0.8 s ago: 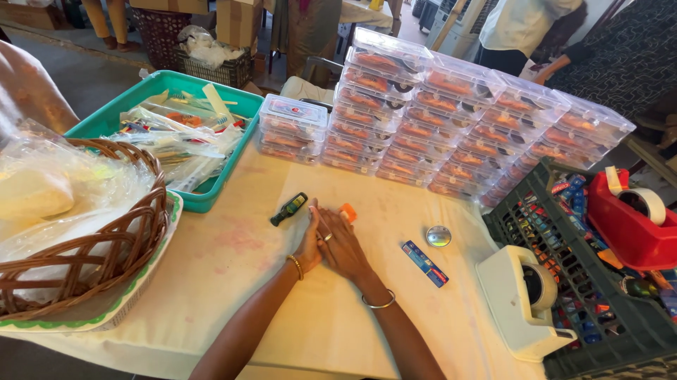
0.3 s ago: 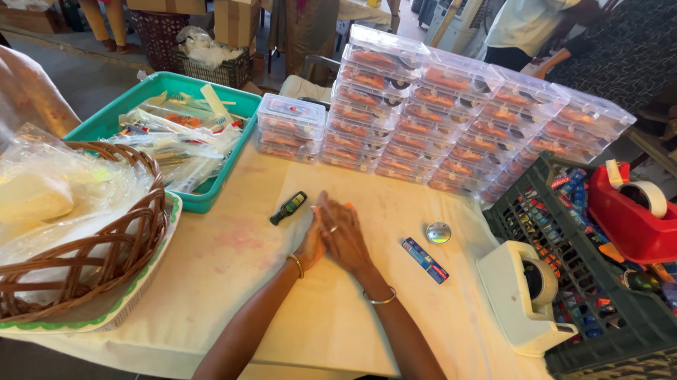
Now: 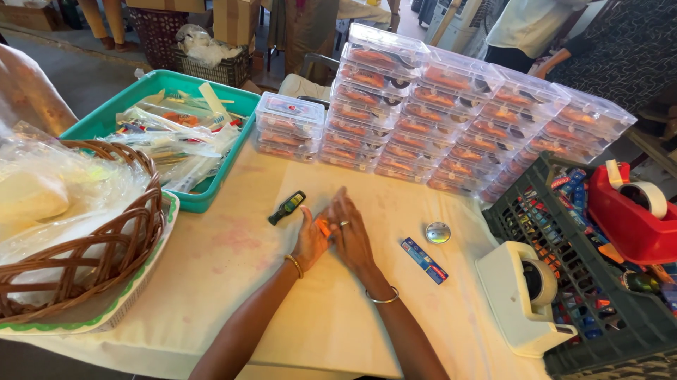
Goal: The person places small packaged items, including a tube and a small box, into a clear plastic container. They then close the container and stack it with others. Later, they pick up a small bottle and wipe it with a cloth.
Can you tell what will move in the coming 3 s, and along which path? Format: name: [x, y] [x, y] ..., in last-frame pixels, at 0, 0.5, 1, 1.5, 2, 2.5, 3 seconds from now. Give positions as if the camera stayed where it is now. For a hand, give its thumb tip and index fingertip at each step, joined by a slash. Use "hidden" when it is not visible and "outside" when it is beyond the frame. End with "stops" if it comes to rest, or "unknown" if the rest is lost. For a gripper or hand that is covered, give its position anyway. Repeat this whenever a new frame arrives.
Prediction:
small orange tube: [325, 227] [334, 226] [332, 211] [337, 224] [343, 238] [355, 225] hidden
left hand: [303, 206]/[340, 209] [344, 227]/[344, 226] [329, 218]/[330, 210] [318, 207]/[331, 225] [358, 258]/[351, 220] [345, 237]/[350, 217] [316, 209]/[336, 218]
right hand: [331, 224]/[337, 196] [340, 222]/[342, 212] [349, 213]/[345, 218] [326, 228]/[327, 201] [355, 213]/[354, 218] [382, 209]/[368, 217] [332, 228]/[337, 202]

